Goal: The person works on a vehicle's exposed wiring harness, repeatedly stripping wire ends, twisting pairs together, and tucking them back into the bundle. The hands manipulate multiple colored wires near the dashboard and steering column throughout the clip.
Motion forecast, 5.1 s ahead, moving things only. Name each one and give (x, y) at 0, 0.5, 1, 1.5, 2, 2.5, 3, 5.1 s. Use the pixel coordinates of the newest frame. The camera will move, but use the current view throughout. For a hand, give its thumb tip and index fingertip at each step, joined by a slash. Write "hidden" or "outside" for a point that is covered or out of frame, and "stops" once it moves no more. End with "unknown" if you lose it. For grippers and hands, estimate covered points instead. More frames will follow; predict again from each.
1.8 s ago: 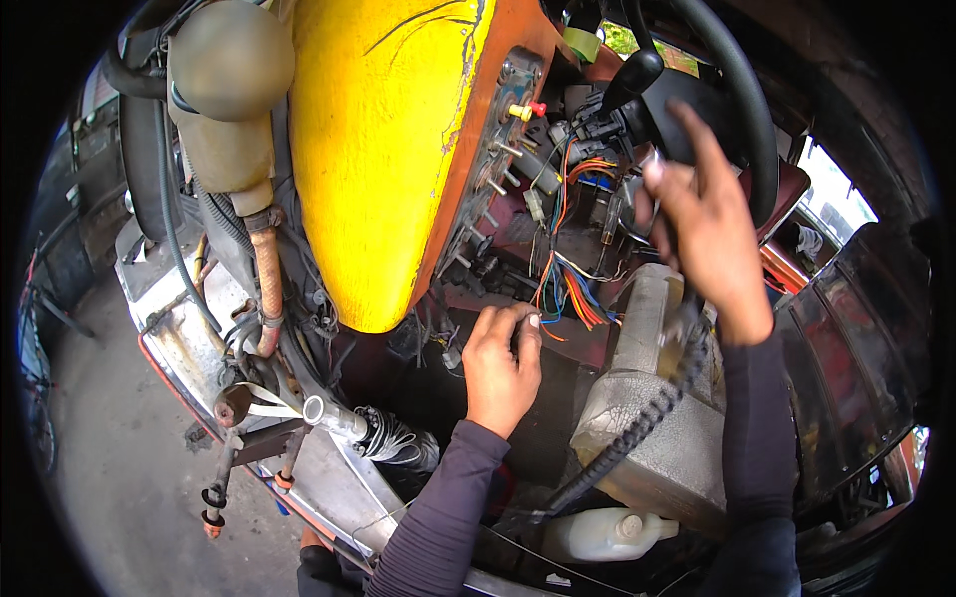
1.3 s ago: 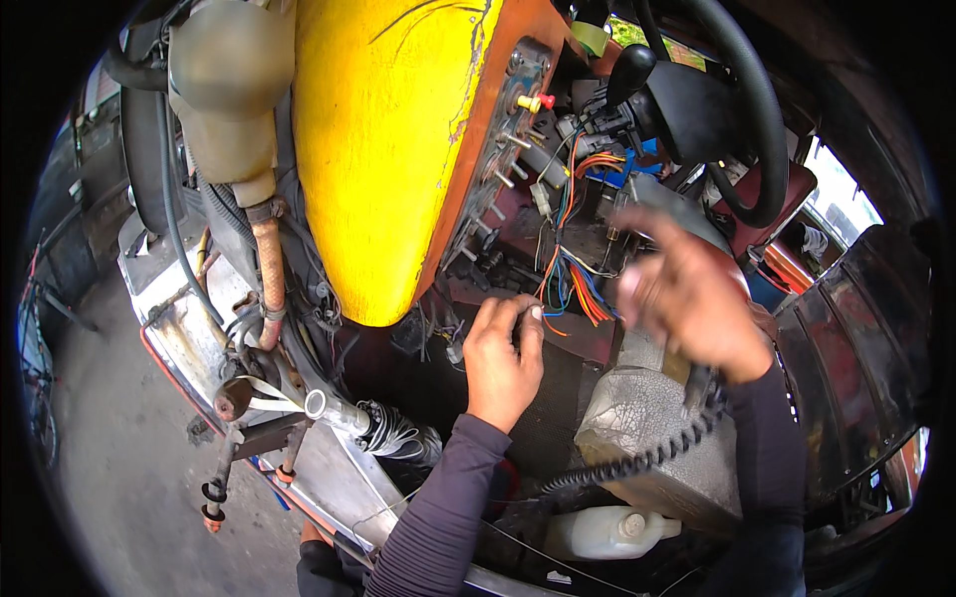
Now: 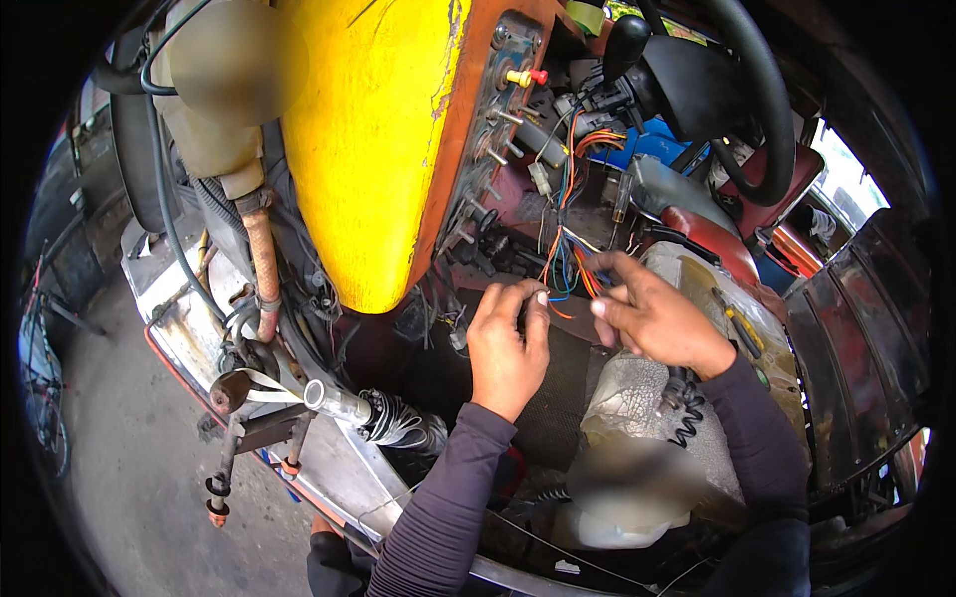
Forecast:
bundle of colored harness wires: (569, 264) (571, 260) (571, 261) (575, 260) (574, 261) (567, 264) (570, 260) (593, 270)
test light with black coiled cord: (680, 382) (665, 407) (703, 355) (695, 218) (685, 199) (690, 389) (669, 409) (694, 404)
black steering column stalk lever: (624, 45) (624, 45) (624, 45) (645, 37) (656, 37) (639, 51) stops
left hand: (539, 294)/(538, 289) (544, 299)/(542, 290) (538, 297)/(536, 289) (543, 298)/(541, 288) (540, 298)/(538, 288) (539, 291)/(538, 284) (539, 292)/(538, 285) (601, 307)/(606, 304)
right hand: (594, 309)/(591, 293) (578, 332)/(583, 318) (621, 216)/(637, 194) (638, 39)/(674, 25) (637, 29)/(676, 14) (628, 277)/(607, 260) (585, 333)/(585, 316) (629, 338)/(623, 326)

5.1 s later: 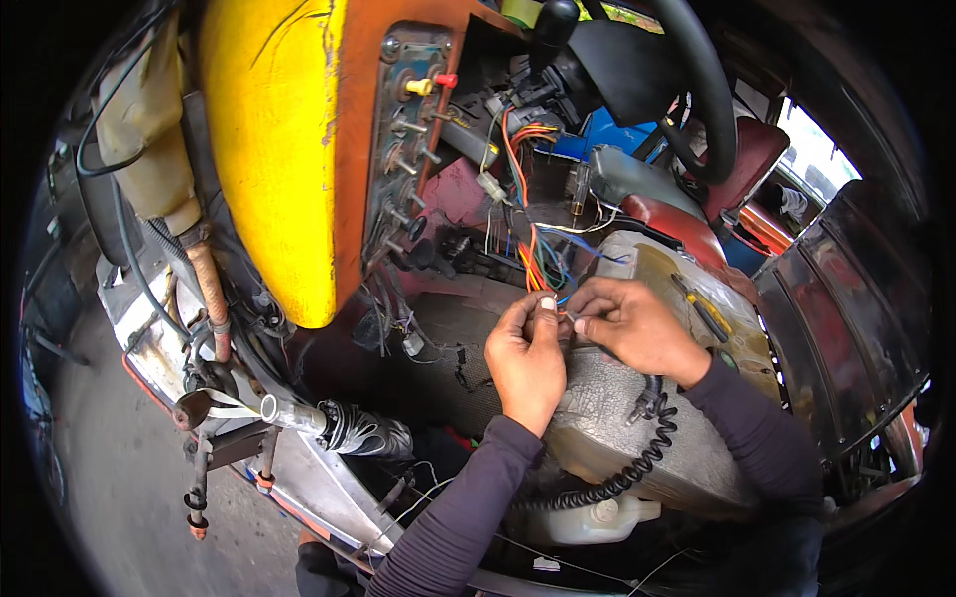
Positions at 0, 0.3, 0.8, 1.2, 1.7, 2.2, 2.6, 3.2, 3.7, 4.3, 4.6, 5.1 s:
test light with black coiled cord: (653, 391) (652, 396) (640, 407) (629, 409) (639, 387) (635, 382) (635, 383) (636, 375) (633, 375) (618, 377) (624, 386) (629, 399)
small gray cutter blade: hidden hidden (578, 326) (564, 325) (614, 293) (586, 294) (586, 292) hidden hidden hidden hidden hidden
left hand: (546, 299)/(553, 294) (551, 300)/(549, 296) (533, 292)/(537, 289) (532, 294)/(538, 291) (521, 290)/(529, 289) (531, 295)/(536, 290) (530, 294)/(535, 289) (521, 295)/(529, 291) (528, 307)/(528, 305) stops
right hand: (579, 327)/(571, 316) (575, 334)/(566, 319) (571, 342)/(577, 316) (562, 348)/(562, 312) (581, 308)/(575, 283) (551, 302)/(550, 295) (553, 300)/(552, 292) (565, 280)/(561, 278) (570, 273)/(567, 274) (564, 276)/(562, 277) (585, 293)/(586, 286) (551, 318)/(546, 309)

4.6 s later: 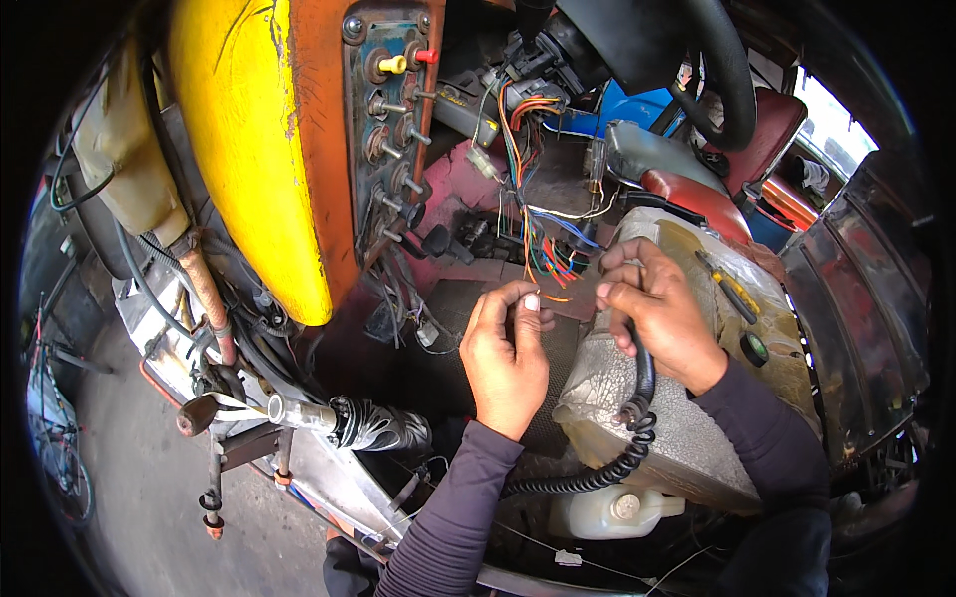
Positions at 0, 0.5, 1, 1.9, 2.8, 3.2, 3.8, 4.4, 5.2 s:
test light with black coiled cord: (644, 381) (649, 395) (644, 396) (640, 386) (638, 361) (650, 364) (709, 304) (700, 273) (709, 242)
right hand: (599, 281)/(600, 274) (563, 309)/(558, 300) (554, 311)/(558, 305) (621, 304)/(600, 298) (569, 278)/(567, 261) (577, 280)/(576, 264) (570, 251)/(553, 226) (567, 251)/(558, 244) (559, 91)/(588, 52)

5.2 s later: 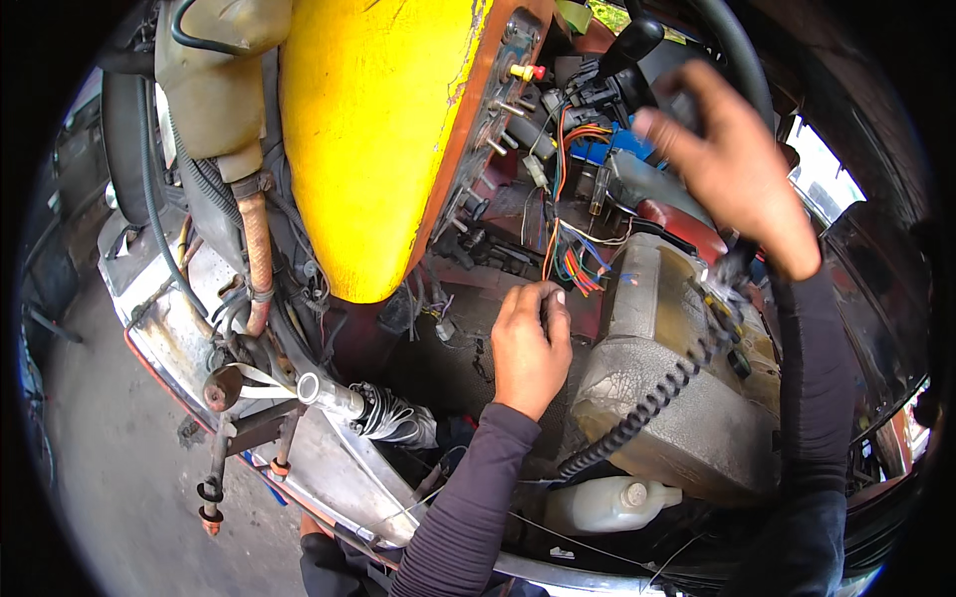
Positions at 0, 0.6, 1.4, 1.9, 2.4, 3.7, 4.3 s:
test light with black coiled cord: (732, 266) (716, 182) (732, 227) (677, 348) (680, 352) (708, 293) (714, 210)
right hand: (638, 127)/(659, 98) (636, 40)/(662, 35) (717, 102)/(708, 120) (609, 279)/(607, 263) (603, 286)/(605, 275) (597, 263)/(598, 254) (642, 75)/(644, 33)

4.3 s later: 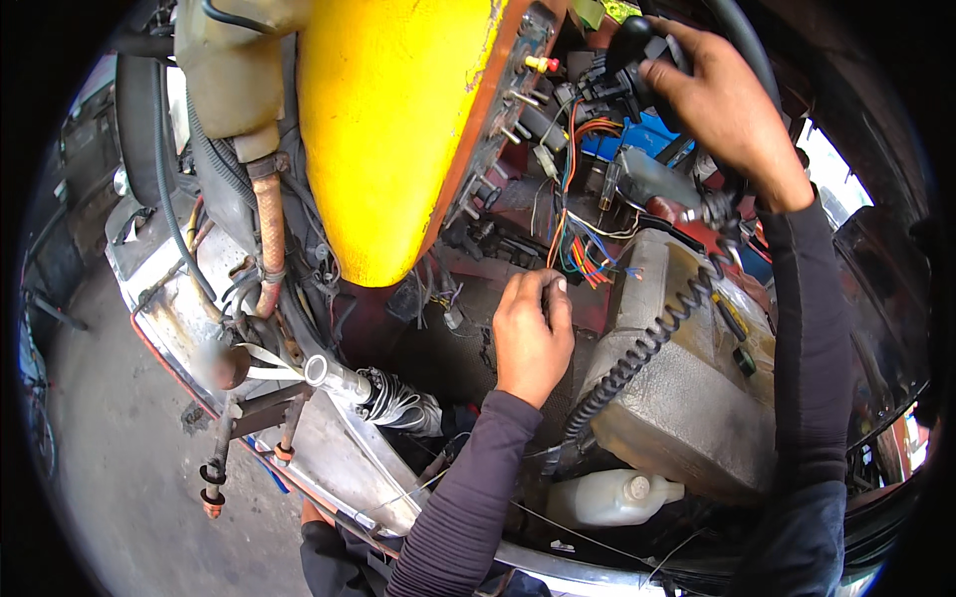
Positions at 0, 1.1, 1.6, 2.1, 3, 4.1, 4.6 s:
test light with black coiled cord: (714, 206) (714, 282) (710, 289) (717, 300) (712, 320) (698, 321) (698, 330)
right hand: (642, 72)/(645, 31) (599, 247)/(600, 240) (593, 248)/(599, 245) (619, 269)/(612, 244) (609, 275)/(608, 266) stops

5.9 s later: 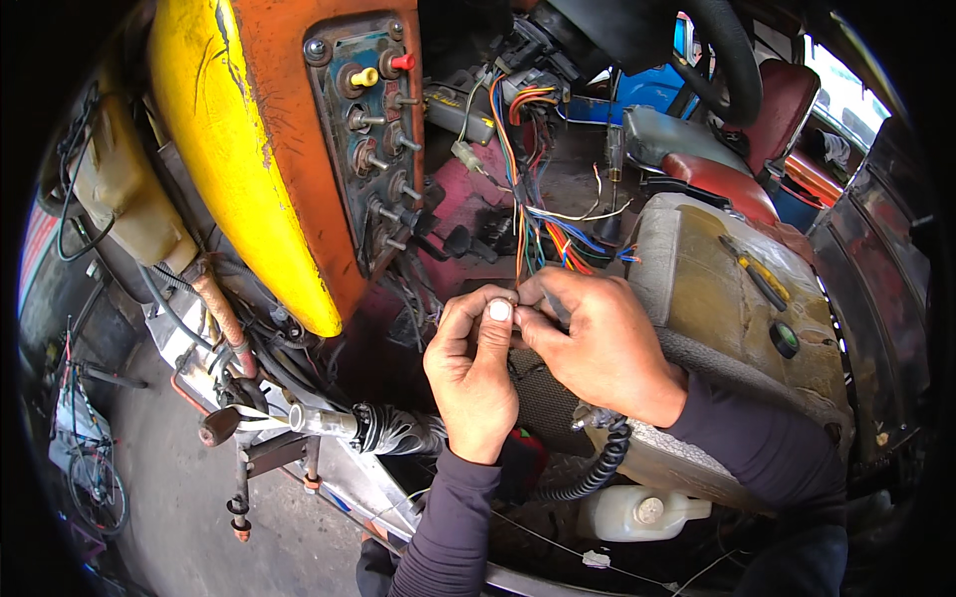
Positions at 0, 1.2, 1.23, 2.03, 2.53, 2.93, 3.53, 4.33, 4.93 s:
bundle of colored harness wires: (550, 236) (530, 249) (530, 249) (528, 240) (508, 218) (507, 201) (522, 171) (540, 244) (535, 246)
test light with black coiled cord: (597, 416) (634, 391) (644, 376) (686, 309) (636, 314) (616, 317) (631, 326) (653, 363) (647, 343)
small gray cutter blade: (556, 309) hidden hidden (575, 220) (553, 225) (550, 218) hidden hidden hidden
left hand: (498, 303)/(511, 295) (497, 281)/(498, 281) (497, 280)/(498, 280) (499, 250)/(507, 256) (499, 250)/(509, 254) (490, 250)/(502, 251) (496, 263)/(512, 264) (482, 276)/(495, 276) (495, 279)/(506, 278)
right hand: (521, 315)/(532, 301) (567, 291)/(571, 272) (571, 273)/(575, 258) (563, 252)/(562, 239) (524, 262)/(529, 259) (519, 257)/(519, 250) (506, 272)/(518, 268) (582, 294)/(574, 254) (570, 270)/(575, 250)

